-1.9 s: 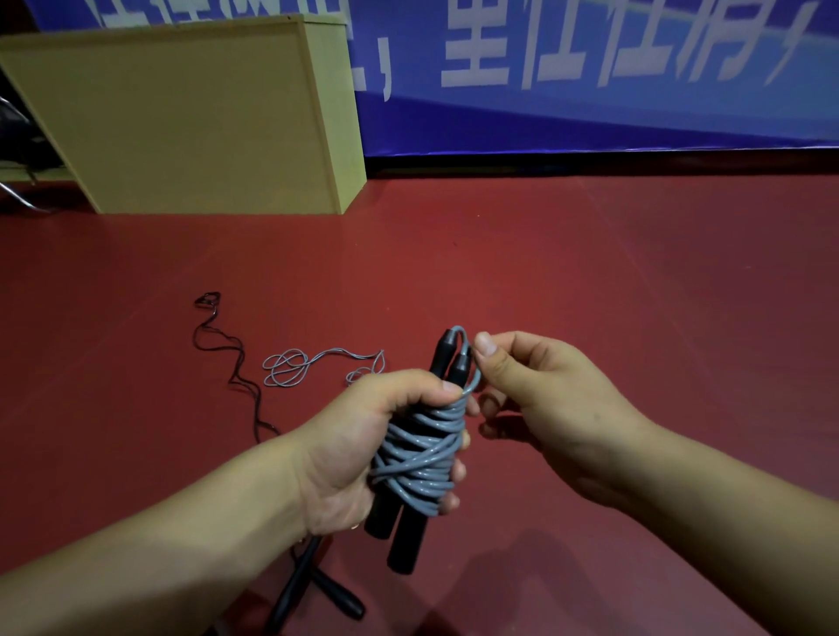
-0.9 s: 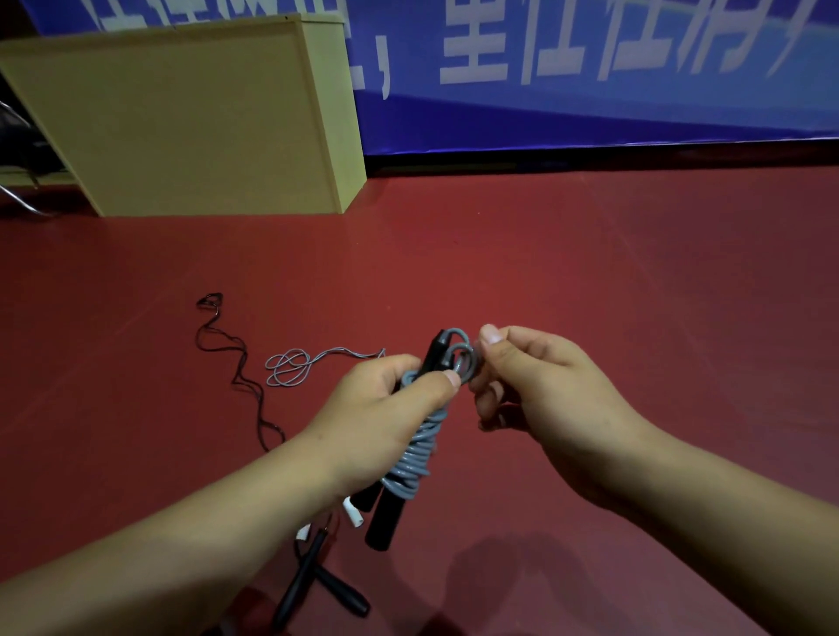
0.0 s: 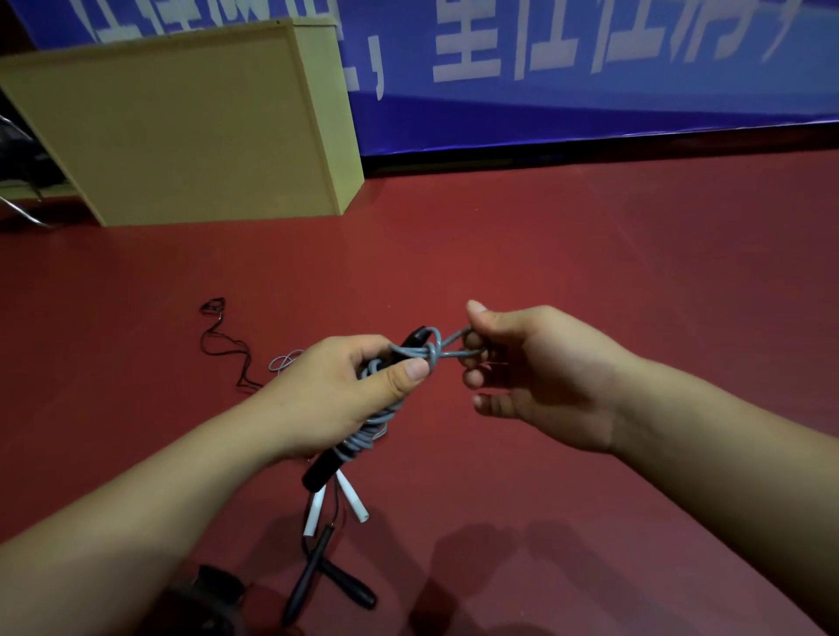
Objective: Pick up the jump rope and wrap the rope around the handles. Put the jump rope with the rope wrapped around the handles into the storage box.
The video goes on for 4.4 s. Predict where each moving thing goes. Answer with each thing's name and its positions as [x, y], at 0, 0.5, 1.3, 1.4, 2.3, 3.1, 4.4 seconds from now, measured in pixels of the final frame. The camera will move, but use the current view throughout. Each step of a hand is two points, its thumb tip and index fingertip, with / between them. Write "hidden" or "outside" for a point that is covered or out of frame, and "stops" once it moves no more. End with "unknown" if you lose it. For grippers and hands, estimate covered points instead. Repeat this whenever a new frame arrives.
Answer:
gray jump rope with black handles: [371, 422] [230, 466] outside outside outside stops
black jump rope: [317, 560] [317, 560] [317, 560] [317, 560] [317, 560] [294, 530] [170, 387]
left hand: [424, 362]/[416, 381] [278, 389]/[250, 424] outside outside outside/[159, 631] [325, 537]/[310, 552] [322, 502]/[318, 509]
right hand: [457, 304]/[469, 337] [315, 382]/[312, 392] outside outside [215, 623]/[221, 619] [355, 505]/[368, 509] [340, 489]/[344, 507]

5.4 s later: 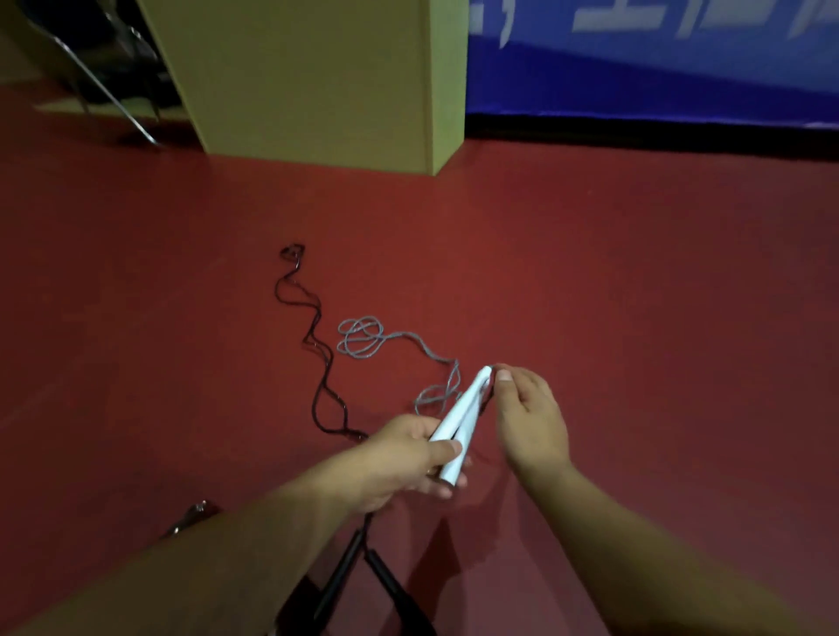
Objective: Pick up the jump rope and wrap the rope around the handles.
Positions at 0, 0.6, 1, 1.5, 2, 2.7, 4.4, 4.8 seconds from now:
gray jump rope with white handles: [463, 420] [665, 331] [628, 321] [527, 322] [560, 329] [457, 278] [676, 499] [702, 590]
left hand: [458, 447]/[468, 449] [638, 348]/[630, 316] [751, 340]/[771, 421] [620, 345]/[668, 364] [607, 328]/[642, 332] [474, 261]/[487, 278] [736, 553]/[720, 592] unknown
right hand: [504, 376]/[491, 370] [815, 362]/[780, 377] [738, 366]/[675, 350] [652, 421]/[606, 432] [703, 467]/[664, 476] [728, 475]/[780, 544] outside [821, 443]/[822, 475]

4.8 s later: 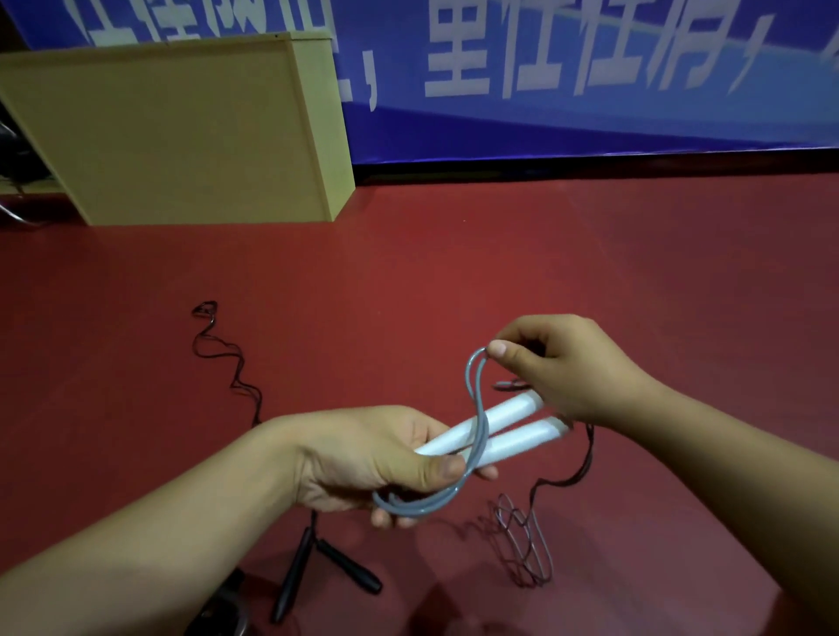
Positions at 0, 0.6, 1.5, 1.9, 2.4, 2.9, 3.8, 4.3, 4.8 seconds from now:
gray jump rope with white handles: [478, 439] [476, 396] [396, 360] [406, 366] [421, 386] [442, 432] [451, 440] [508, 438] [397, 343]
right hand: [489, 344]/[492, 358] [469, 390]/[483, 412] [438, 437]/[471, 440] [440, 406]/[468, 422] [439, 399]/[460, 413] [439, 389]/[490, 388] [429, 397]/[486, 406] [483, 413]/[493, 410] [427, 389]/[417, 414]

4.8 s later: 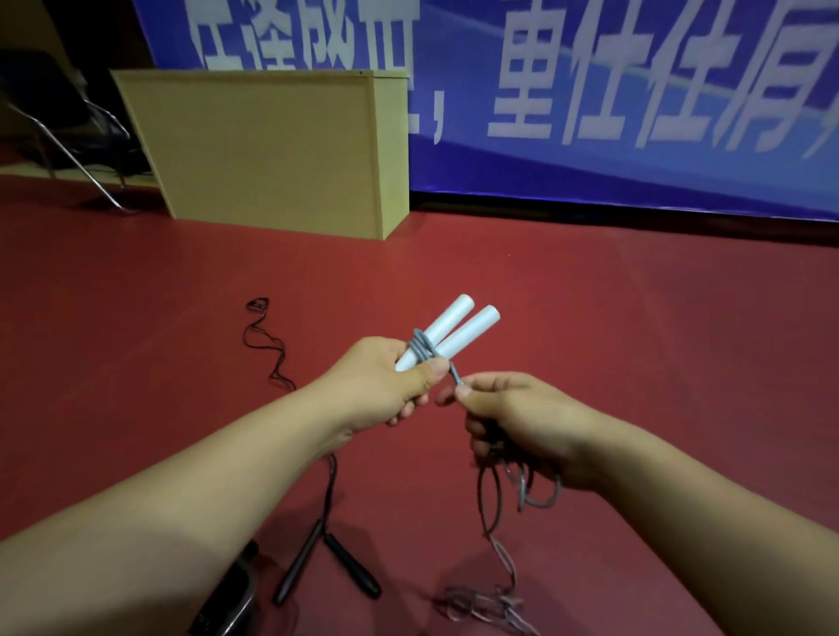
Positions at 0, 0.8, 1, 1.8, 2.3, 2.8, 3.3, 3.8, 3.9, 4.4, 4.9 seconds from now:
gray jump rope with white handles: [433, 344] [409, 351] [416, 369] [438, 393] [439, 422] [417, 333] [403, 324] [360, 312] [348, 307] [345, 322] [358, 333]
left hand: [444, 359]/[432, 381] [423, 372]/[397, 383] [424, 395]/[391, 400] [446, 419]/[416, 410] [434, 449]/[418, 450] [425, 345]/[425, 366] [410, 334]/[411, 355] [372, 316]/[374, 340] [362, 311]/[365, 334] [357, 336]/[352, 351] [368, 350]/[359, 364]
right hand: [452, 389]/[441, 409] [429, 436]/[437, 433] [439, 445]/[445, 443] [441, 363]/[463, 353] [436, 386]/[451, 381] [426, 356]/[415, 355] [433, 339]/[439, 357] [414, 372]/[428, 369] [419, 369]/[435, 366] [435, 353]/[428, 343] [407, 398]/[429, 400]

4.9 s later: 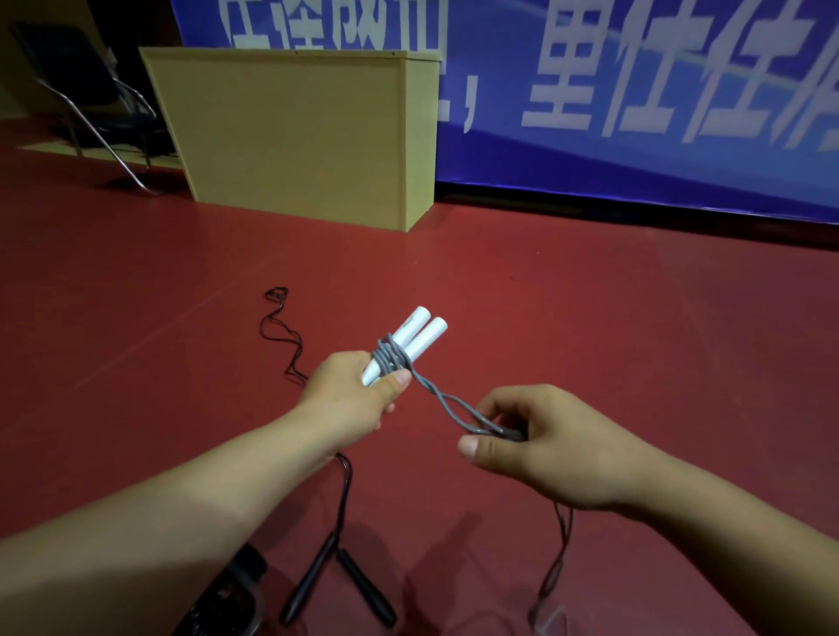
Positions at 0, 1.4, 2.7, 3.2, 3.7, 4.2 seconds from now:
gray jump rope with white handles: [396, 351] [525, 431] [400, 350] [429, 417] [503, 467] [502, 445]
left hand: [404, 369]/[394, 385] [518, 471]/[500, 472] [403, 364]/[397, 385] [427, 436]/[415, 448] [487, 500]/[471, 497] [491, 489]/[472, 490]
right hand: [456, 440]/[481, 442] [507, 373]/[525, 378] [476, 401]/[488, 411] [482, 390]/[491, 410] [508, 376]/[518, 388] [497, 409]/[511, 423]

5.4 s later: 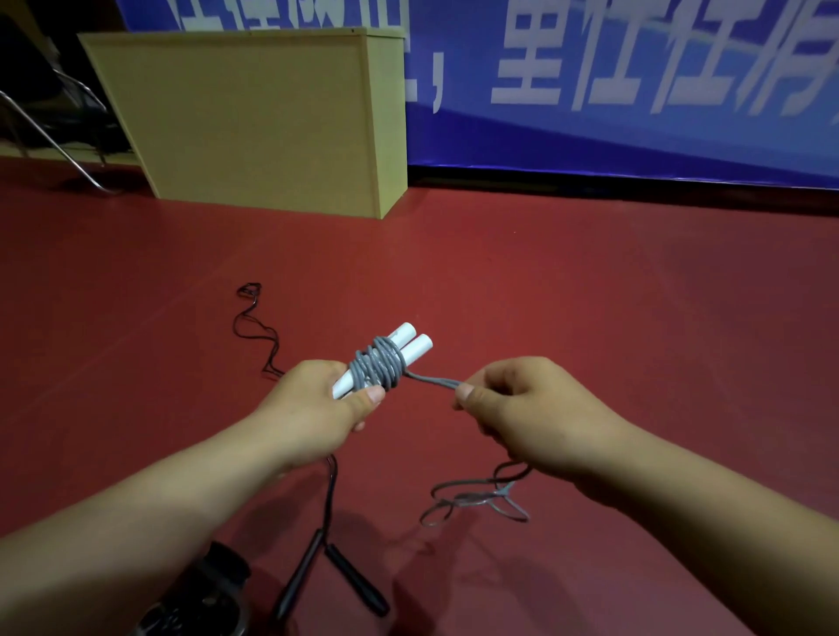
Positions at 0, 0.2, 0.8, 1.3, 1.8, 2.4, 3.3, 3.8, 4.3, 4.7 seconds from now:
gray jump rope with white handles: [379, 363] [398, 387] [485, 468] [462, 384] [404, 350] [387, 360] [455, 429] [495, 407] [442, 328] [408, 338]
left hand: [377, 385]/[363, 410] [394, 408]/[374, 428] [465, 508]/[436, 508] [455, 427]/[434, 440] [402, 374]/[398, 396] [386, 378]/[381, 400] [441, 457]/[431, 469] [471, 450]/[484, 479] [450, 375]/[467, 379] [406, 364]/[405, 390]
right hand: [457, 385]/[463, 413] [439, 399]/[459, 423] [479, 379]/[493, 390] [484, 395]/[480, 414] [459, 396]/[469, 415] [466, 361]/[480, 393] [476, 366]/[484, 389] [466, 369]/[471, 395] [434, 387]/[421, 413] [426, 402]/[434, 430]

